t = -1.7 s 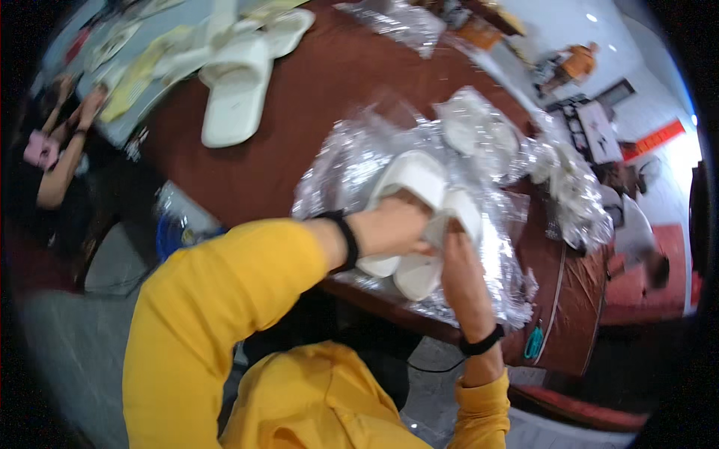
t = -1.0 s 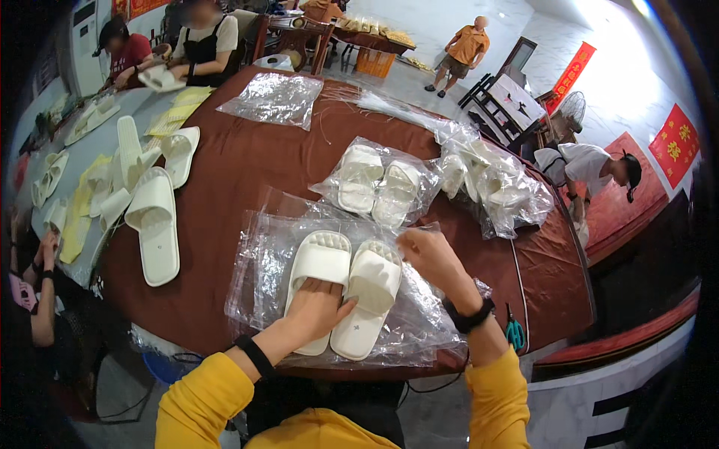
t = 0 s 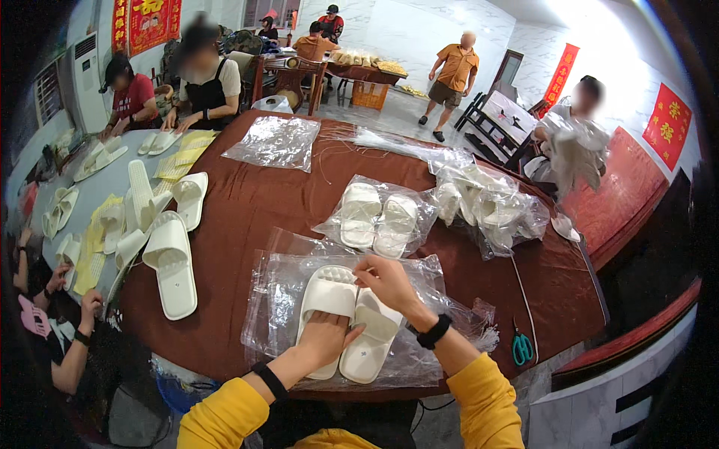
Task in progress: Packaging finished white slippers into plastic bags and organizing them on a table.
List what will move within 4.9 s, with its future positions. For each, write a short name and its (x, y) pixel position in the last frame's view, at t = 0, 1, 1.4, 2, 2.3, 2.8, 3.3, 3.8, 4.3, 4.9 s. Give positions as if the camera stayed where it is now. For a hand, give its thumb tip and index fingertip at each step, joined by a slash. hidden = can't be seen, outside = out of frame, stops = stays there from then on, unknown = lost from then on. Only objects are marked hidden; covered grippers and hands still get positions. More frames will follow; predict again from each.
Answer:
white slipper: (327, 311) (322, 335) (323, 337) (324, 338) (321, 339) (330, 328) (166, 206) (140, 226) stops
white slipper: (373, 333) (370, 340) (370, 340) (371, 342) (369, 343) (376, 332) (173, 236) hidden hidden hidden
pair of white slippers: hidden (403, 199) (403, 199) (403, 199) (403, 199) (403, 199) (403, 199) (403, 199) (389, 163) (346, 318)
clear plastic bag: hidden (398, 196) (398, 196) (398, 196) (398, 196) (398, 196) (398, 196) (398, 196) (382, 157) (311, 326)
left hand: (360, 331)/(343, 314) (357, 283)/(361, 283) (357, 284)/(361, 281) (359, 285)/(361, 283) (357, 285)/(358, 286) (364, 274)/(364, 273) (118, 196)/(113, 187) (331, 359)/(335, 332) (337, 363)/(339, 331) (318, 340)/(317, 318)
right hand: (359, 273)/(358, 272) (375, 279)/(370, 272) (373, 281)/(367, 276) (370, 282)/(370, 281) (366, 283)/(368, 281) (430, 301)/(427, 292) (414, 305)/(415, 294) (413, 258)/(404, 244) (417, 172)/(415, 166) (398, 356)/(375, 344)

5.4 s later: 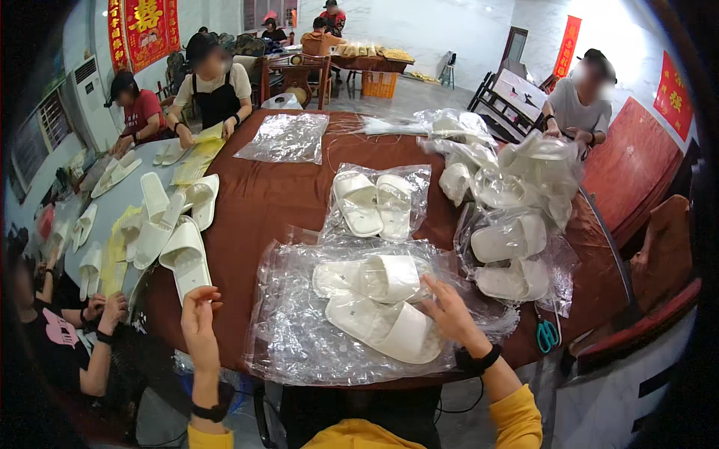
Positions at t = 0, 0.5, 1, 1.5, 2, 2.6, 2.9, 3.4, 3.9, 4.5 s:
pair of white slippers: (379, 305) (381, 301) (378, 299) (373, 303) (170, 222) (150, 219) (150, 219) (150, 219) (150, 219) hidden
pair of white slippers: (373, 204) (373, 204) (373, 204) (373, 204) (373, 204) (373, 204) (377, 207) (381, 191) (376, 284) (394, 291)
clear plastic bag: (376, 204) (376, 204) (376, 204) (376, 204) (376, 204) (376, 204) (379, 205) (380, 188) (368, 294) (375, 295)
left hand: (206, 301)/(212, 288) (300, 278)/(304, 300) (305, 293)/(305, 272) (330, 312)/(331, 285) (123, 254)/(125, 240) (352, 351)/(355, 315) (353, 352)/(360, 318) (356, 348)/(362, 315) (351, 330)/(354, 293) (349, 329)/(350, 294)
right hand: (424, 302)/(426, 276) (434, 292)/(432, 270) (418, 304)/(421, 274) (420, 310)/(425, 279) (417, 321)/(425, 285) (437, 229)/(437, 229) (417, 196)/(419, 181) (417, 126)/(409, 124) (421, 381)/(408, 335) (456, 276)/(459, 263)

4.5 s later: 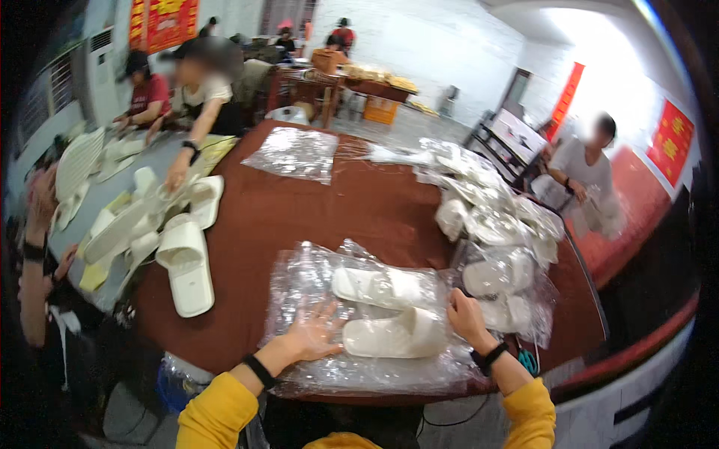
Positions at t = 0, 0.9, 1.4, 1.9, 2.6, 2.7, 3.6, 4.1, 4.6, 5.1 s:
clear plastic bag: (371, 317) (190, 72) (322, 205) (359, 317) (369, 331) (370, 332) (359, 315) (359, 315) (359, 315) hidden
pair of white slippers: hidden hidden (323, 186) (323, 186) (323, 186) (323, 186) (323, 186) (298, 176) hidden hidden
clear plastic bag: hidden hidden hidden (323, 180) (323, 180) (323, 180) (323, 180) (297, 181) (195, 43) (321, 255)
left hand: (343, 347)/(346, 314) (358, 342)/(351, 305) (353, 343)/(348, 302) (328, 331)/(327, 302) (301, 323)/(312, 308) (279, 311)/(291, 298) (279, 213)/(279, 214) (235, 166)/(240, 171) (218, 20)/(230, 17) (397, 325)/(407, 306)
right hand: (448, 305)/(452, 294) outside (474, 219)/(491, 180) (424, 315)/(434, 287) (420, 328)/(437, 291) (418, 329)/(435, 292) (380, 341)/(371, 310) (381, 344)/(373, 312) (381, 342)/(373, 311) (380, 334)/(373, 305)

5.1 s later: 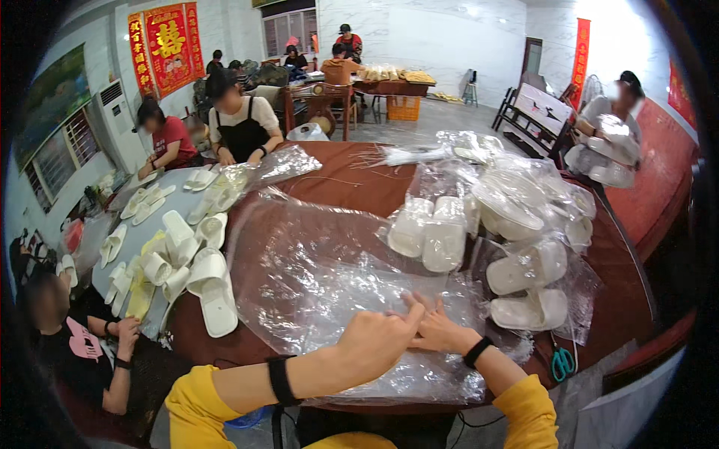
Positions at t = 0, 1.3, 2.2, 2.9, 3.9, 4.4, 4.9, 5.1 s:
clear plastic bag: (320, 275) (384, 335) (384, 335) (384, 335) hidden hidden hidden hidden
pair of white slippers: (429, 231) (429, 231) (349, 216) (200, 201) hidden hidden hidden hidden
clear plastic bag: (429, 220) (429, 220) (358, 211) (187, 134) (376, 313) (397, 330) stops
left hand: (397, 338)/(405, 319) (386, 334)/(389, 327) (331, 194)/(335, 198) (174, 90)/(173, 88) (450, 357)/(460, 329) (365, 387)/(386, 360) (346, 401)/(362, 383) (376, 372)/(388, 339)
right hand: (401, 343)/(393, 314) (423, 381)/(415, 343) (425, 383)/(420, 345) (424, 384)/(418, 347) (472, 314)/(476, 293) (474, 319)/(487, 287) unknown

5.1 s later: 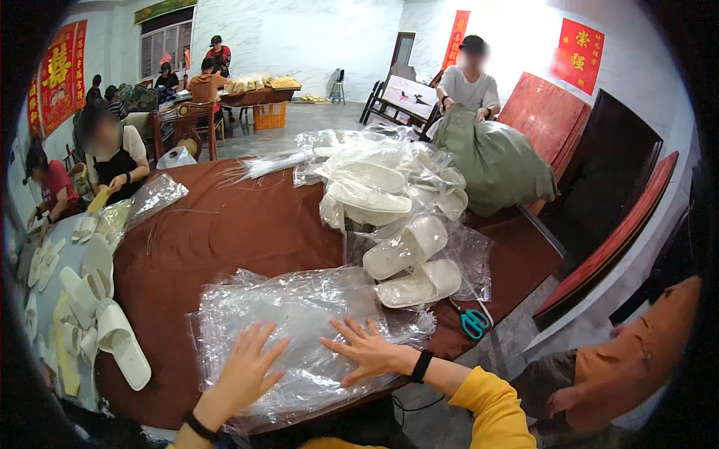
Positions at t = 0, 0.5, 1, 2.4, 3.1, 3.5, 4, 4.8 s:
pair of white slippers: (368, 191) (373, 184) (376, 179) (162, 291) stops
clear plastic bag: (368, 186) (372, 176) (372, 172) (297, 340) (304, 345) stops
left hand: (287, 381)/(285, 348) (290, 388)/(285, 346) (290, 394)/(288, 351) (264, 360)/(254, 329) (240, 335)/(223, 287) (242, 347)/(238, 304) (247, 329)/(242, 299) (273, 360)/(266, 324)
right hand: (348, 382)/(328, 339) (336, 205)/(336, 190) (325, 192)/(325, 186) (380, 352)/(385, 319) (380, 335)/(385, 299) (357, 284)/(353, 259) (355, 296)/(349, 291) (371, 295)/(371, 267)

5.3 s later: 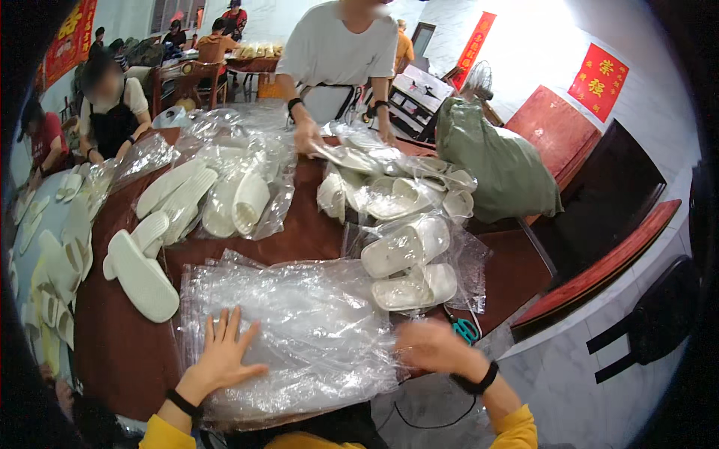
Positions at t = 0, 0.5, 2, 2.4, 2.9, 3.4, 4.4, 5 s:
bagged pair of white slippers: (411, 266) (380, 287) (306, 271) (338, 265) stops
left hand: (266, 369)/(252, 323) (262, 384)/(256, 339) (271, 378)/(262, 337) (273, 375)/(266, 330) (233, 330)/(237, 295) (270, 317)/(266, 286) (279, 423)/(283, 376) (296, 436)/(296, 401)
right hand: (414, 339)/(405, 334) (386, 229)/(397, 217) (333, 317)/(304, 296) (387, 282)/(365, 264) (323, 344)/(312, 315) (319, 346)/(310, 312) (308, 355)/(293, 317) (329, 398)/(311, 364)

